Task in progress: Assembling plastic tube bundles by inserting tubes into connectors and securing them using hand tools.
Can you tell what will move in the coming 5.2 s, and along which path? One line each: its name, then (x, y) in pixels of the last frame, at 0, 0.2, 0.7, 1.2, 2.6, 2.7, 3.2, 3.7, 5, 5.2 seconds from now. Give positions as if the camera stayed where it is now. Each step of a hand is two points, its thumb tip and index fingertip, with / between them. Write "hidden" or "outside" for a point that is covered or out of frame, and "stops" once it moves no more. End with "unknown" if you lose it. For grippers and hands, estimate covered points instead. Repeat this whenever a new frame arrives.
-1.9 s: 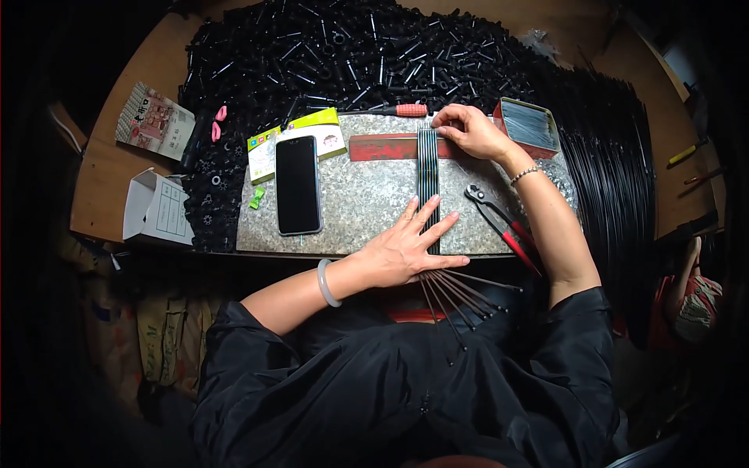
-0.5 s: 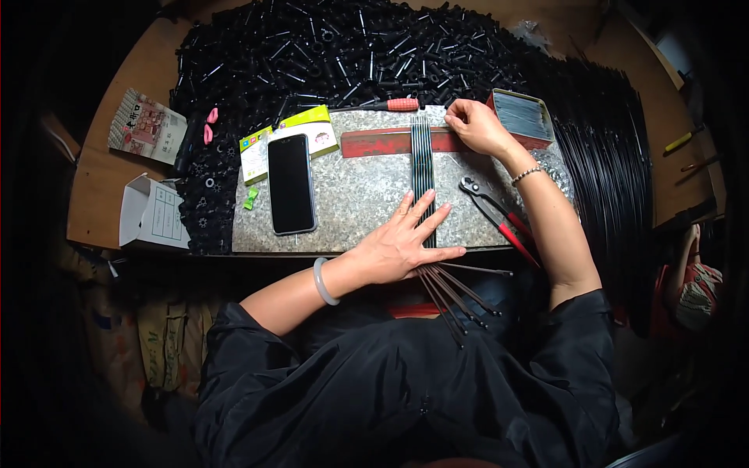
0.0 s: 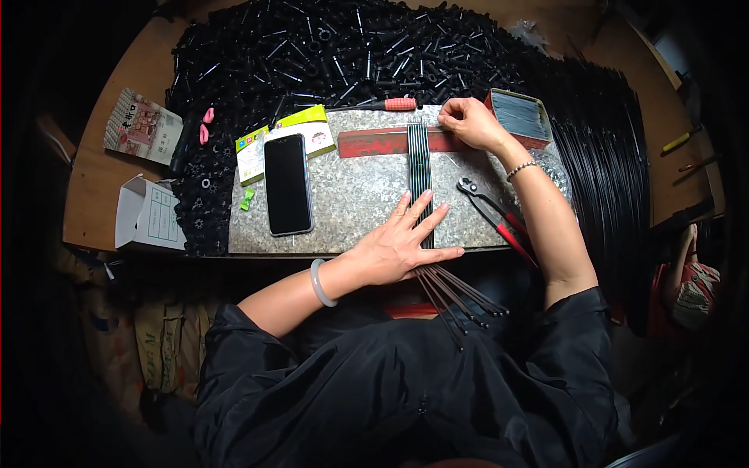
bundle of thin black rods: hidden (422, 222) (422, 221) (423, 220) (431, 226) (433, 225) (445, 233) (441, 235) (434, 228) (435, 228)
thin metal wire: hidden hidden hidden hidden hidden hidden (503, 287) (497, 289) (471, 312) (464, 313)
right hand: (440, 117)/(446, 121) (437, 119)/(442, 123) (434, 118)/(441, 123) (430, 118)/(434, 121) (520, 108)/(525, 106) (534, 106)/(535, 104) (524, 297)/(526, 284) (516, 294)/(519, 282) (490, 318)/(496, 306) (488, 323)/(493, 312)

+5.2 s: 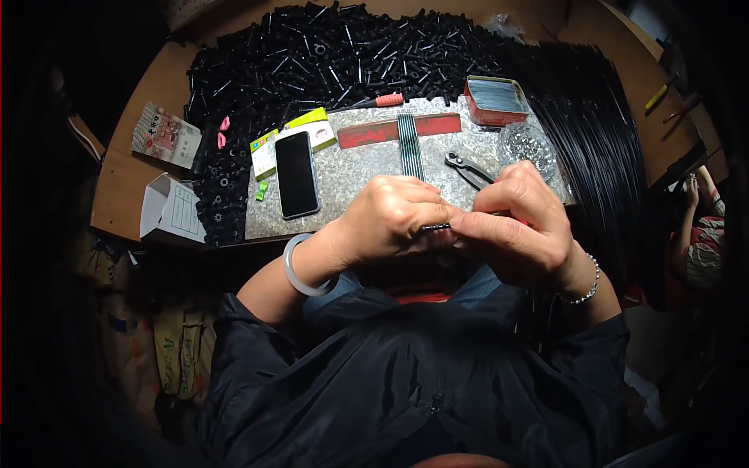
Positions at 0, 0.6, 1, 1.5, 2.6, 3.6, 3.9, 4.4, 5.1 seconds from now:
bundle of thin black rods: (413, 173) (413, 213) (443, 231) (512, 258) (441, 263) (434, 315) (439, 307) (445, 316) (447, 323)
thin metal wire: (439, 227) (421, 229) (544, 227) (659, 309) hidden (448, 231) (453, 225) hidden hidden
left hand: (445, 239)/(449, 216) (417, 254)/(452, 189) (422, 213)/(427, 161) (406, 244)/(403, 252) (473, 218)/(464, 142) (305, 67)/(310, 66) (351, 98)/(353, 92) (350, 76)/(349, 68) (357, 79)/(353, 77)
right hand: (467, 242)/(460, 216) (532, 245)/(524, 151) (449, 230)/(454, 236) (551, 332)/(517, 294) (411, 279)/(403, 283) (439, 245)/(421, 265) (443, 242)/(425, 262) (437, 233)/(418, 253) (440, 238)/(419, 258)

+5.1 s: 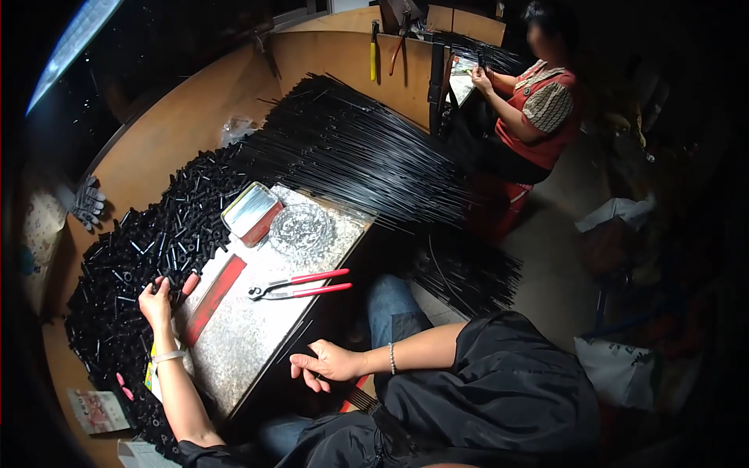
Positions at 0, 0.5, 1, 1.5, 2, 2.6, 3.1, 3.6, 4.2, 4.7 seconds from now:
bundle of thin black rods: (363, 400) (366, 409) (367, 417) (357, 424) stops
thick black plastic connector: (157, 284) (216, 362) (219, 393) (251, 399) (253, 402) (253, 386) (256, 385) (261, 401) (265, 396) (264, 391)
slim black plastic connector: hidden (230, 357) (237, 386) (259, 388) (261, 391) (263, 370) (268, 368) (274, 369) stops
thin metal wire: hidden (284, 356) (290, 367) (300, 360) (297, 364) (294, 363) (292, 363) (294, 360) stops
thin metal wire: hidden (279, 350) (282, 367) (294, 356) (292, 362) stops
left hand: (166, 279)/(163, 278) (224, 357)/(219, 353) (228, 381)/(233, 375) (257, 388)/(268, 375) (256, 390)/(269, 374) (259, 372)/(273, 363) (265, 372)/(278, 362) (262, 388)/(275, 365) (284, 382)/(274, 361) (281, 383)/(282, 374)
right hand: (292, 357)/(299, 377) (288, 372)/(298, 390) (293, 385)/(292, 391) (301, 377)/(300, 378) (302, 384)/(298, 385) (298, 382)/(295, 386) (297, 382)/(295, 386) (299, 381)/(295, 383) (300, 376)/(297, 382) (299, 371)/(302, 393)

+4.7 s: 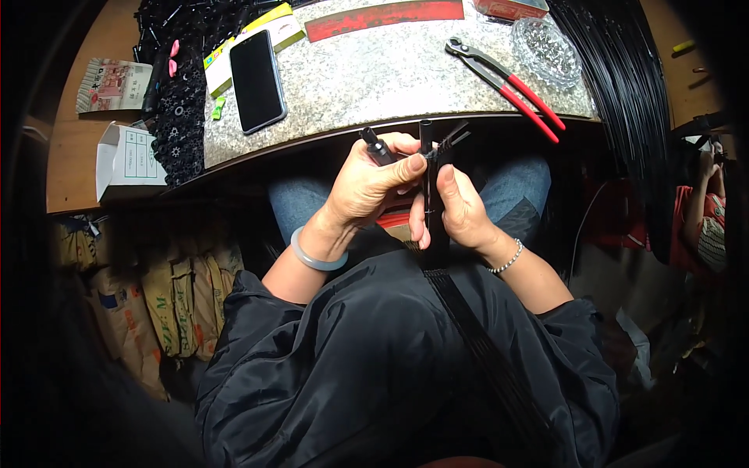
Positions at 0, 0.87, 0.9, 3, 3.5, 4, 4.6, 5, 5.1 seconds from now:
bundle of thin black rods: (437, 270) (437, 269) (437, 269) (439, 264) (437, 264) (436, 267) (437, 267) (432, 143) (432, 141)
thick black plastic connector: (378, 149) (353, 97) (359, 92) (421, 105) (429, 114) (436, 117) (458, 142) (434, 74) (415, 57)
thin metal wire: (452, 143) (431, 151) (430, 152) (440, 145) (448, 148) (440, 156) (438, 176) (432, 155) (431, 149)
thin metal wire: (445, 138) (427, 146) (426, 146) (440, 138) (448, 141) (456, 141) hidden hidden hidden
left hand: (414, 157)/(422, 148) (366, 92)/(385, 81) (366, 84)/(389, 74) (426, 126)/(437, 124) (434, 193)/(437, 112) (433, 171)/(439, 124) (441, 203)/(458, 169) (392, 112)/(435, 108) (372, 87)/(430, 89)
right hand: (452, 164)/(408, 186) (445, 158)/(419, 211) (444, 158)/(417, 212) (451, 156)/(423, 207) (457, 161)/(420, 207) (461, 162)/(423, 207) (470, 183)/(430, 227) (439, 139)/(411, 176) (421, 128)/(407, 159)

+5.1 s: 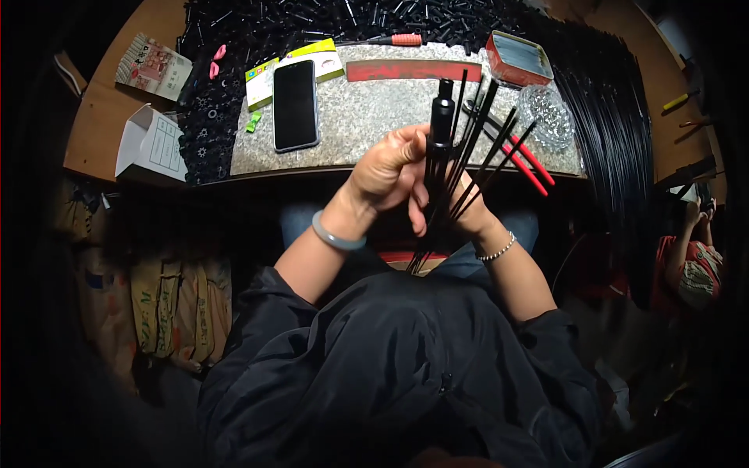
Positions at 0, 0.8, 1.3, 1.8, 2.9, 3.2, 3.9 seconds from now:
bundle of thin black rods: (445, 187) (417, 179) (416, 188) (416, 189) (416, 191) (416, 189) (394, 173)
thick black plastic connector: (441, 117) (438, 121) (430, 121) (425, 118) (417, 124) (416, 124) (388, 102)
thin metal wire: (442, 193) (437, 155) (428, 154) (424, 149) (423, 153) (423, 151) (396, 138)
left hand: (406, 137)/(448, 145) (432, 159)/(428, 133) (426, 156)/(422, 134) (430, 154)/(422, 128) (423, 159)/(422, 129) (417, 161)/(416, 126) (370, 140)/(418, 111)
right hand: (438, 175)/(421, 199) (442, 174)/(432, 167) (438, 166)/(428, 166) (433, 166)/(431, 163) (431, 167)/(426, 160) (432, 162)/(425, 161) (380, 208)/(386, 186)

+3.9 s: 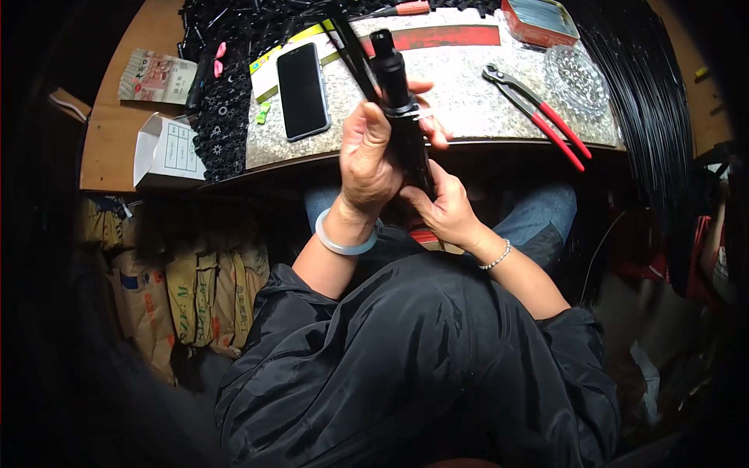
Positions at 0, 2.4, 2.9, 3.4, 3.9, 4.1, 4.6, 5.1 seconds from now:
bundle of thin black rods: (407, 152) (366, 131) (370, 152) (373, 153) (372, 160) (375, 161) (382, 154) (409, 165)
red-handled pincers: (536, 109) (496, 146) (471, 212) (466, 193) (467, 188) (473, 186) (517, 143) (496, 99)
thick black plastic connector: (391, 75) (355, 69) (364, 94) (362, 93) (364, 99) (370, 100) (378, 83) (425, 108)
thin metal wire: (405, 113) (379, 102) (386, 133) (386, 133) (387, 136) (389, 137) (390, 124) (424, 148)
left hand: (366, 121)/(424, 81) (405, 97)/(411, 81) (420, 123)/(429, 97) (417, 139)/(430, 101) (421, 137)/(429, 109) (414, 149)/(434, 115) (434, 125)/(438, 104) (454, 163)/(465, 140)
right hand: (398, 191)/(405, 166) (525, 190)/(525, 160) (513, 287)/(509, 262) (507, 252)/(496, 199) (506, 231)/(476, 175) (510, 227)/(503, 223) (523, 200)/(525, 191) (429, 176)/(434, 154)

